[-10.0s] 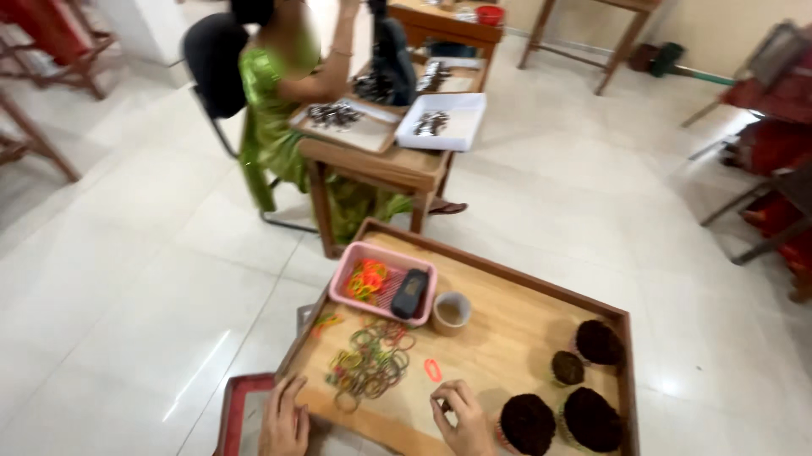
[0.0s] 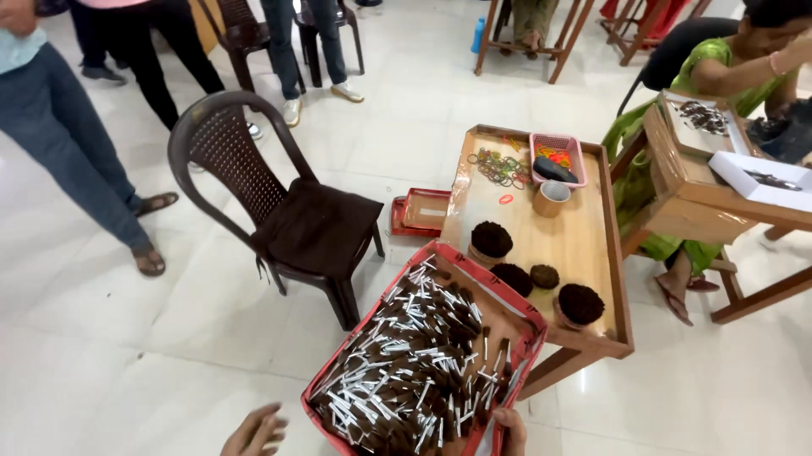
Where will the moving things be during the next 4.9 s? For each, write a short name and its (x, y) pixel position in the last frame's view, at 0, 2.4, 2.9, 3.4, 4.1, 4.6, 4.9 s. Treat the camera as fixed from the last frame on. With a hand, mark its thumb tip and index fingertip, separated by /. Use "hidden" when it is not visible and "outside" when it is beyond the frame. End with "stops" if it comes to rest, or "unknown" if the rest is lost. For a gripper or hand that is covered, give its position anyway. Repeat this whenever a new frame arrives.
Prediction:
red cardboard tray of small brushes: (425, 355) (496, 166) (496, 166) (496, 166) (453, 158) (411, 202) (412, 198)

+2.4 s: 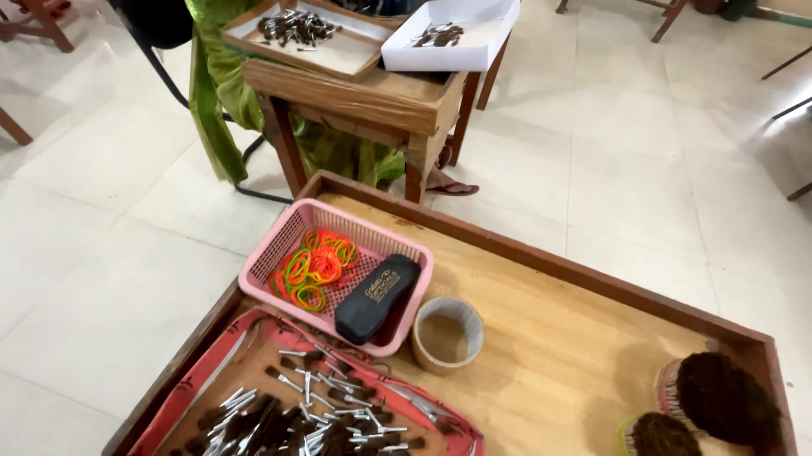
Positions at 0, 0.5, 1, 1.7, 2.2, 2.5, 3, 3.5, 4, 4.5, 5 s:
red cardboard tray of small brushes: (298, 424) (298, 424) (298, 424) outside outside outside outside outside outside outside outside

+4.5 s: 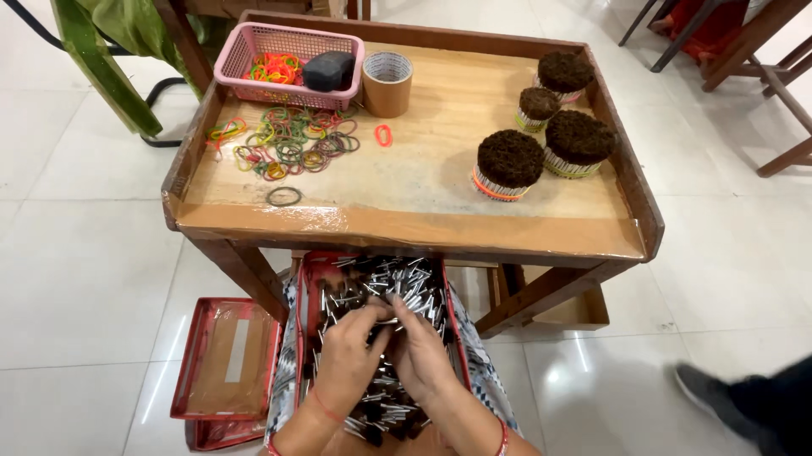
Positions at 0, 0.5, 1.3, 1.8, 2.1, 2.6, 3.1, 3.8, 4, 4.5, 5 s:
bunch of small brushes with silver ferrules: (396, 329) (398, 316) (397, 364) (414, 345) (417, 338) (409, 342) (401, 347) (430, 336) (431, 338) (421, 333) (404, 343)
left hand: (389, 330)/(387, 314) (378, 305)/(381, 287) (382, 386)/(405, 330) (373, 280)/(373, 263) (371, 291)/(370, 281) (376, 335)/(382, 311) (364, 310)/(364, 297) (412, 304)/(393, 285) (399, 303)/(390, 294) (366, 341)/(369, 327) (404, 388)/(412, 301)
right hand: (400, 301)/(381, 297) (413, 298)/(394, 300) (384, 350)/(378, 348) (404, 331)/(397, 334) (413, 322)/(401, 323) (407, 323)/(396, 319) (390, 336)/(379, 341) (430, 320)/(420, 316) (430, 322)/(422, 320) (419, 319)/(406, 322) (392, 330)/(382, 333)

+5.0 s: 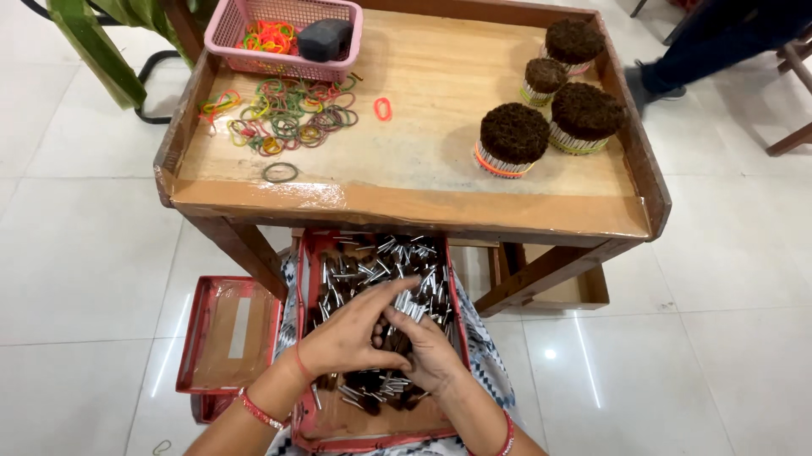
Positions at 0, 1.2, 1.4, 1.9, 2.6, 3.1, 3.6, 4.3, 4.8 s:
bunch of small brushes with silver ferrules: (405, 323) (425, 345) (426, 346) (417, 337) (418, 326) (413, 337) (401, 343) (420, 329) (427, 313)
left hand: (404, 367)/(413, 281) (352, 273)/(352, 253) (363, 298)/(358, 265) (373, 314)/(369, 305) (379, 300)/(379, 292) (386, 297)/(381, 286) (398, 306)/(407, 291) (390, 342)/(395, 330) (377, 318)/(379, 304)
right hand: (393, 310)/(383, 313) (415, 328)/(409, 337) (418, 329)/(412, 338) (403, 327)/(396, 323) (404, 309)/(397, 297) (397, 323)/(391, 312) (382, 342)/(378, 338) (405, 316)/(395, 311) (422, 302)/(412, 298)

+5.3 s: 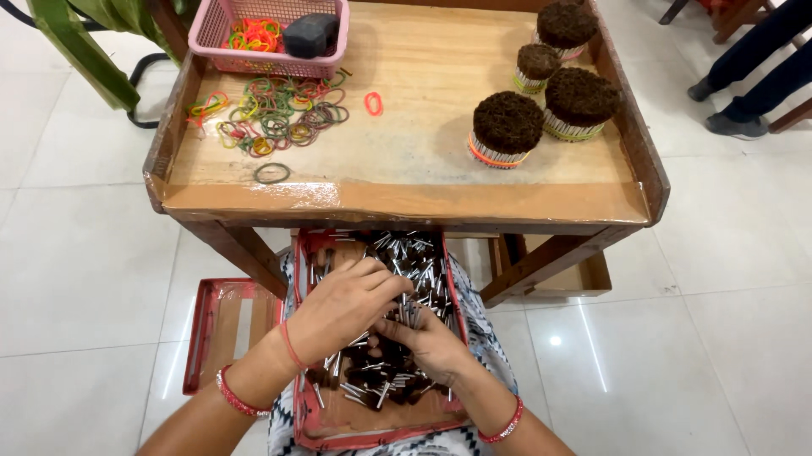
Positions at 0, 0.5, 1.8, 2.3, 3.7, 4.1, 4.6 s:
bunch of small brushes with silver ferrules: (403, 317) (420, 303) (420, 302) (408, 328) (413, 321) (438, 319) (420, 327)
left hand: (388, 313)/(406, 288) (389, 311)/(394, 286) (393, 319)/(390, 307) (346, 247)/(351, 232) (387, 333)/(384, 321) (349, 319)/(351, 298) (369, 303)/(366, 293)
right hand: (379, 322)/(371, 327) (405, 294)/(395, 286) (416, 286)/(393, 288) (390, 324)/(385, 321) (399, 317)/(392, 310) (424, 308)/(421, 303) (402, 326)/(405, 307)

